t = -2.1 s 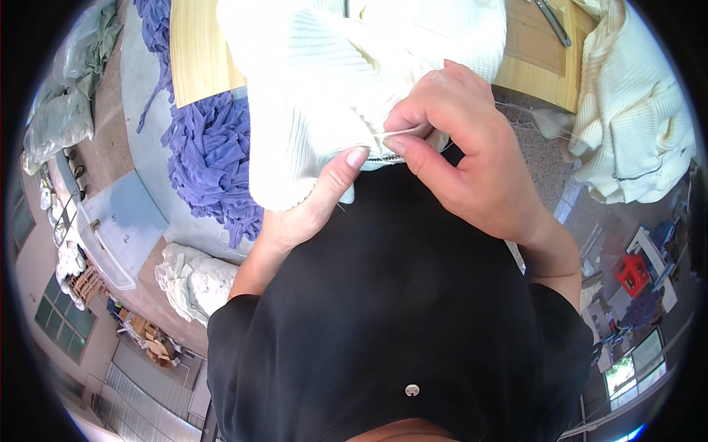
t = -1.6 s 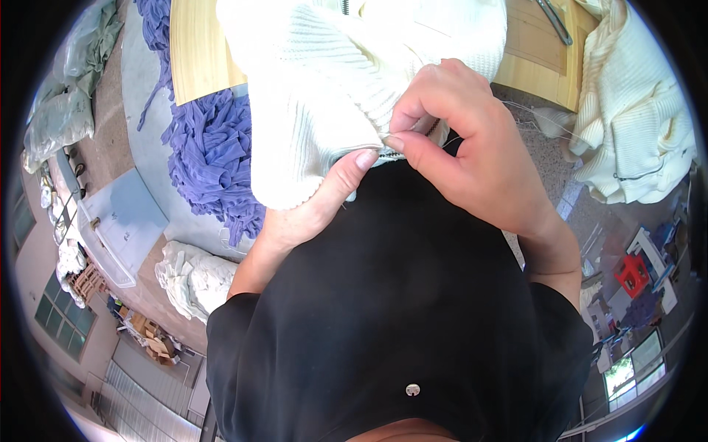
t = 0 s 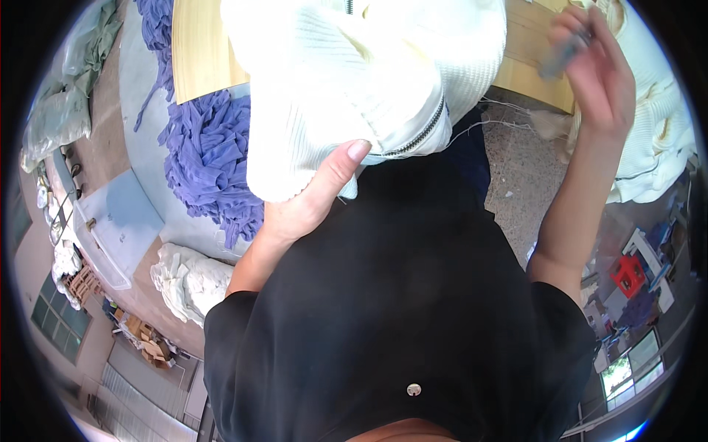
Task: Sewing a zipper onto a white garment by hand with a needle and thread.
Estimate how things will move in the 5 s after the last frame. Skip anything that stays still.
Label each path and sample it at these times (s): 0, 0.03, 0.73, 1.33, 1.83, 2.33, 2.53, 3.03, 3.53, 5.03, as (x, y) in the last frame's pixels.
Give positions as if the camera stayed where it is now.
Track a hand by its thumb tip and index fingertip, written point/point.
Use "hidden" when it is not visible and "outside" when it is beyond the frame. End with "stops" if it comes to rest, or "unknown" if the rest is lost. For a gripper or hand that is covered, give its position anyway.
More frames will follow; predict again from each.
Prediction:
metal thread snips: (565, 53) (580, 82) (445, 137) (411, 146) (408, 153) (406, 150) (408, 150) (420, 144) (414, 141) (453, 108)
right hand: (604, 23)/(596, 20) (601, 38)/(594, 31) (454, 169)/(437, 108) (439, 161)/(421, 128) (431, 162)/(424, 134) (431, 165)/(425, 141) (426, 165)/(420, 131) (441, 164)/(435, 129) (434, 158)/(426, 123) (425, 123)/(434, 115)

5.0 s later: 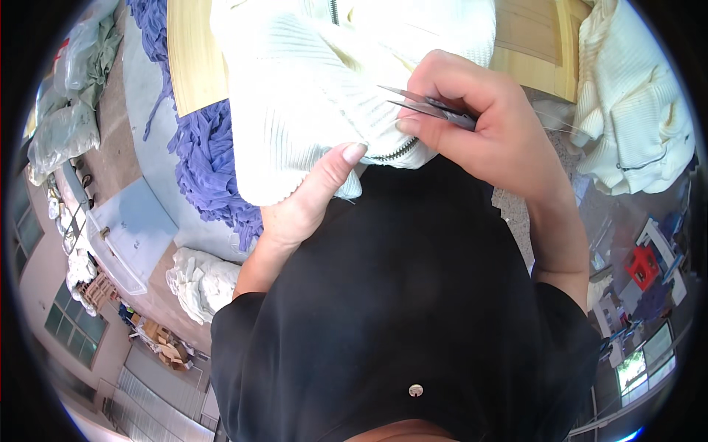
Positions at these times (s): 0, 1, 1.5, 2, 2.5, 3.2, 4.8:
white knit garment with zipper: (337, 82) (354, 53) (349, 66) (347, 87) (362, 89) (366, 89) (368, 71)
metal thread snips: (434, 107) outside (563, 9) (563, 9) hidden hidden hidden
sewing needle with white thread: hidden hidden hidden (460, 134) (424, 143) (422, 139) hidden
left hand: (356, 146)/(319, 93) (352, 131)/(322, 83) (338, 122)/(306, 76) (360, 125)/(354, 83) (381, 126)/(372, 87) (384, 129)/(375, 89) (405, 122)/(374, 76)
right hand: (413, 123)/(422, 115) outside (434, 24)/(439, 24) (479, 134)/(464, 122) (445, 155)/(443, 148) (444, 152)/(440, 152) unknown

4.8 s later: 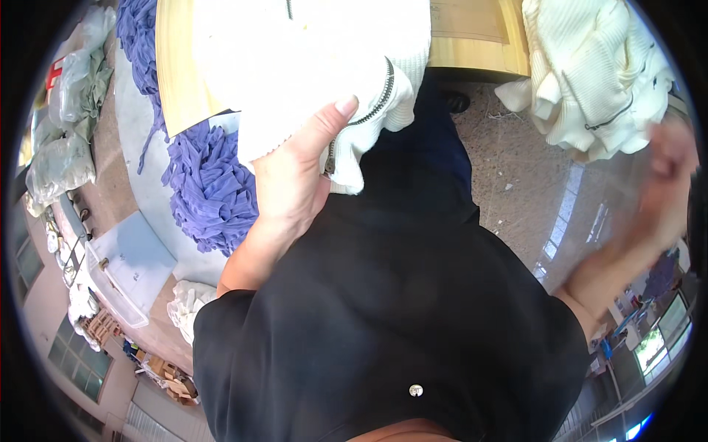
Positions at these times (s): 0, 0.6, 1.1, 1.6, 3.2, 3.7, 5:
left hand: (348, 103)/(323, 72) (343, 101)/(335, 78) (344, 103)/(336, 76) (344, 92)/(360, 75) (359, 102)/(341, 73) (355, 104)/(345, 75) (346, 104)/(334, 74)
right hand: (684, 144)/(664, 116) (398, 130)/(389, 115) (401, 129)/(383, 110) (396, 116)/(383, 101) (500, 113)/(485, 86) (405, 112)/(400, 107) (405, 117)/(399, 110)

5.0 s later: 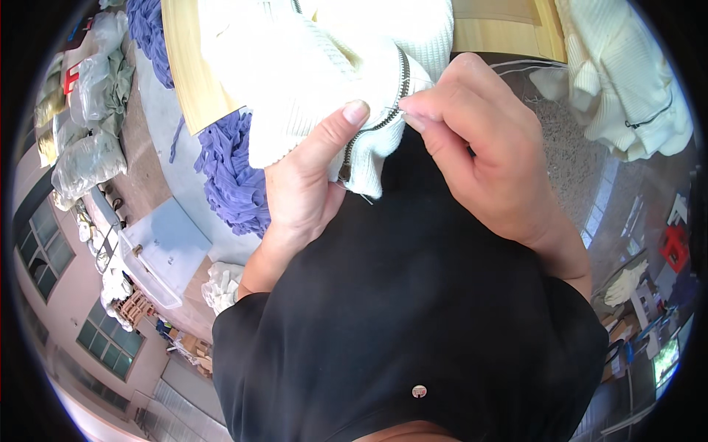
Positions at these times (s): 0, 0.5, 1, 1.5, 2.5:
right hand: (425, 115)/(416, 109) (422, 119)/(409, 109) (425, 118)/(407, 107) (422, 117)/(410, 107) (428, 125)/(401, 102)

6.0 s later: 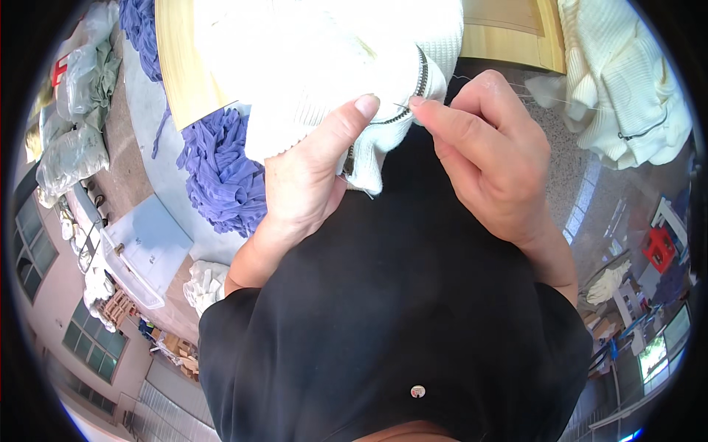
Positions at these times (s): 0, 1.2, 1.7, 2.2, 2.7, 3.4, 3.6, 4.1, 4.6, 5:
left hand: (368, 105)/(354, 73) (378, 99)/(387, 79) (386, 95)/(371, 70) (383, 101)/(362, 63) (374, 104)/(361, 69) (374, 102)/(370, 73) (378, 102)/(371, 74) (384, 101)/(374, 75) (351, 84)/(340, 57) (348, 72)/(342, 46)
right hand: (444, 126)/(419, 105) (412, 120)/(427, 107) (604, 70)/(552, 10) unknown

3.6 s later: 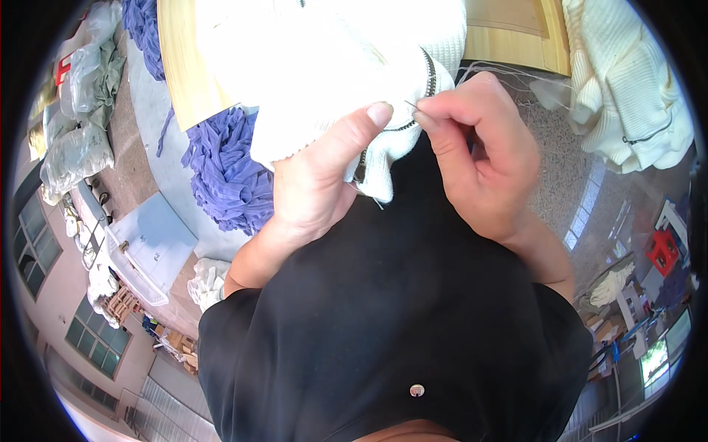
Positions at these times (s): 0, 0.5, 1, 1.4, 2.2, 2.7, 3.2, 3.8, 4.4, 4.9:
white knit garment with zipper: (335, 69) (340, 69) (326, 68) (323, 66) (320, 81) (316, 91) (323, 91) (320, 94) (324, 93) (326, 92)
sewing needle with white thread: (412, 105) hidden hidden hidden (390, 88) (391, 88) (404, 128) (390, 130) (385, 128) (391, 123)
left hand: (379, 107)/(373, 78) (385, 105)/(375, 79) (353, 89)/(342, 61) (349, 77)/(343, 50) (332, 112)/(330, 74) (361, 145)/(313, 74) (366, 141)/(320, 74) (359, 137)/(345, 96) unknown
right hand: (424, 115)/(428, 107) (454, 83)/(442, 75) unknown

